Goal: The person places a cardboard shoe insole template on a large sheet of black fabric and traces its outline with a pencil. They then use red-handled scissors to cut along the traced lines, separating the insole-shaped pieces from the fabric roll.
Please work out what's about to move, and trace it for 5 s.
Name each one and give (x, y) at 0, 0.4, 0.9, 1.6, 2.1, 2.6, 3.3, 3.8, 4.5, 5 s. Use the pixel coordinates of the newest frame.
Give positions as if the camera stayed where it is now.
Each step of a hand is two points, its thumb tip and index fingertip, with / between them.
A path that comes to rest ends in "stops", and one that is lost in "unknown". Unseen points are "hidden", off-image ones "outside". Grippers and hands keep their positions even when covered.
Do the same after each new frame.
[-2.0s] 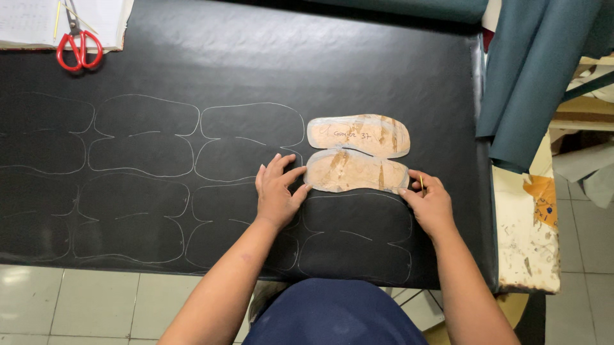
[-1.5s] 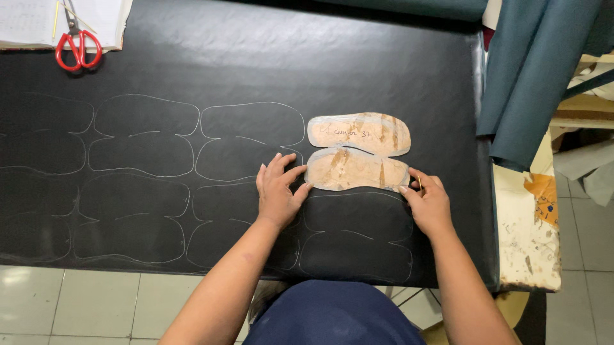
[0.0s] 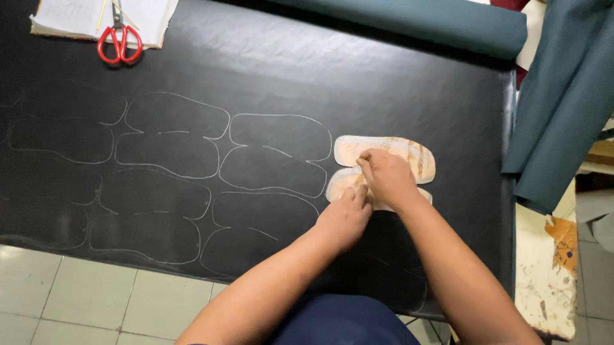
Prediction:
double insole cardboard template: (382, 171) (387, 172) (377, 177) (375, 176) (375, 177) (379, 177) (378, 177) (376, 176) (368, 175) (268, 155)
thin yellow marking pencil: (364, 160) (339, 135) (422, 141) (420, 186) (424, 222) (340, 208) (395, 174) (412, 179) (420, 197) (449, 184)
left hand: (363, 217)/(367, 204) (362, 219)/(365, 206) (354, 222)/(363, 205) (349, 222)/(361, 200) (362, 194)/(358, 197) (361, 163)/(365, 186) (356, 191)/(359, 190) (356, 190)/(357, 191) (334, 186)/(316, 174) (244, 185)/(232, 188)
right hand: (358, 161)/(360, 159) (338, 134)/(340, 133) (421, 139)/(423, 139) (420, 186)/(419, 184) (420, 222)/(423, 220) (339, 212)/(340, 206) (389, 172)/(387, 172) (409, 177)/(409, 178) (414, 198)/(404, 196) (453, 175)/(436, 176)

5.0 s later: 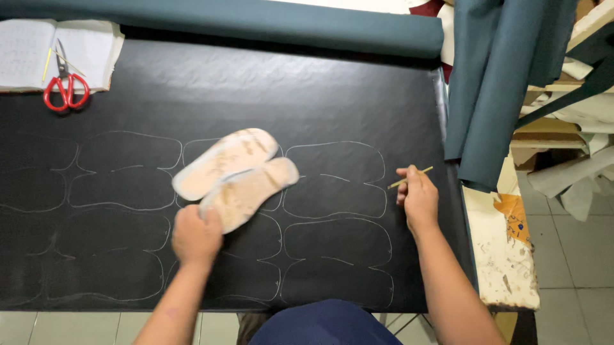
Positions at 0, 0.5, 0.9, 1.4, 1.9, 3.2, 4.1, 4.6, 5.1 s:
double insole cardboard template: (234, 176) (227, 182) (226, 181) (223, 180) (205, 179) (183, 188) (151, 183) (89, 163) (93, 165)
thin yellow marking pencil: (411, 177) (404, 172) (415, 180) (406, 214) (400, 209) (317, 193) (320, 207) (243, 172) (243, 174)
left hand: (213, 209)/(202, 214) (208, 216)/(195, 224) (206, 216)/(194, 224) (204, 217)/(191, 225) (186, 213)/(179, 220) (160, 222)/(159, 235) (133, 223)/(141, 231) (72, 200)/(65, 212) (77, 205)/(69, 215)
right hand: (412, 169)/(398, 172) (400, 166)/(393, 164) (412, 173)/(403, 172) (401, 208)/(393, 206) (391, 203)/(386, 203) (320, 192)/(314, 191) (315, 205)/(308, 201) (235, 171)/(232, 167) (236, 173)/(233, 169)

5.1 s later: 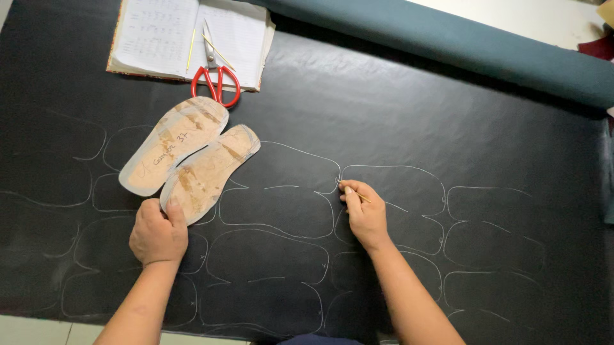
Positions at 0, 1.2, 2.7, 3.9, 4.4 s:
double insole cardboard template: (189, 157) (198, 154) (108, 158) (187, 238) (187, 234)
thin yellow marking pencil: (355, 192) (368, 229) (292, 192) (226, 170) (189, 150)
left hand: (174, 200)/(162, 209) (188, 187)/(180, 193) (97, 192)/(92, 200) (171, 254)/(168, 260) (174, 254)/(182, 252)
right hand: (349, 190)/(342, 184) (361, 225)/(356, 217) (287, 188)/(281, 185) (218, 169)/(214, 164) (186, 150)/(183, 146)

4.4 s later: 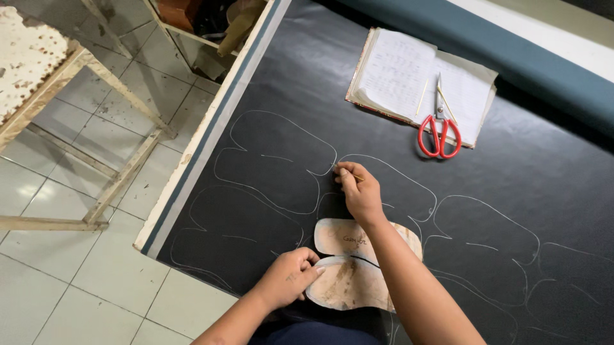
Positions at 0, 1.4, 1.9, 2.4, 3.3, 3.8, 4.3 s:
double insole cardboard template: (361, 261) (360, 264) (352, 268) (365, 246) (412, 93) stops
thin yellow marking pencil: (343, 172) (371, 194) (435, 143) (438, 165) (482, 313) outside (570, 289)
red-handled scissors: (439, 119) (439, 119) (432, 123) (421, 145) (415, 307) (438, 325) (396, 304)
left hand: (323, 269)/(322, 266) (321, 275)/(318, 270) (308, 276)/(305, 272) (320, 258)/(321, 257) (376, 265)/(381, 269) (404, 276)/(396, 283) (358, 272)/(355, 278)
right hand: (343, 171)/(337, 166) (366, 190)/(357, 195) (414, 149)/(432, 142) (418, 171)/(414, 173) (388, 329)/(388, 318) outside (553, 281)/(555, 275)

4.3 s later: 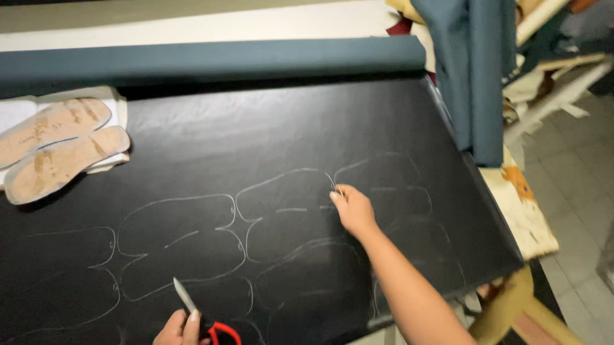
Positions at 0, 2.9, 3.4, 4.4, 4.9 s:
thin yellow marking pencil: (340, 191) (294, 126) (294, 126) (294, 126) hidden
red-handled scissors: (202, 323) outside outside outside outside
large black fabric sheet: (293, 213) (273, 257) (284, 266) (321, 284) (349, 313)
left hand: (195, 309)/(199, 316) (372, 342)/(375, 336) outside outside outside
right hand: (332, 192)/(337, 185) outside outside outside outside

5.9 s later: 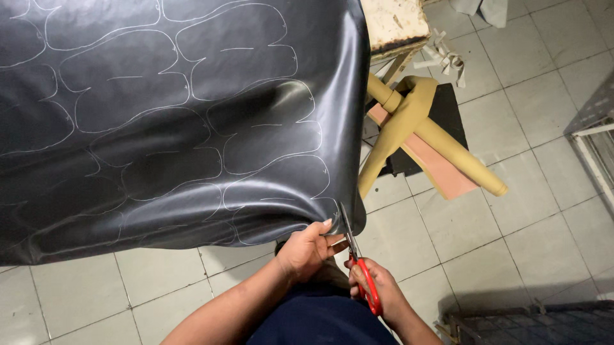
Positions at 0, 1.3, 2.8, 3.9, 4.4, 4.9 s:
red-handled scissors: (357, 258) (352, 241) (342, 187) (340, 164) (341, 148) (340, 131)
large black fabric sheet: (158, 101) (155, 100) (150, 94) stops
left hand: (329, 221)/(345, 222) (324, 222)/(336, 222) (326, 230)/(332, 228) (330, 223)/(331, 236) (329, 224)/(330, 237) (328, 229)/(329, 243)
right hand: (355, 265)/(345, 268) (350, 247)/(348, 255) (337, 188)/(335, 199) (339, 165)/(335, 178) (337, 150)/(335, 163) (336, 135)/(337, 151)

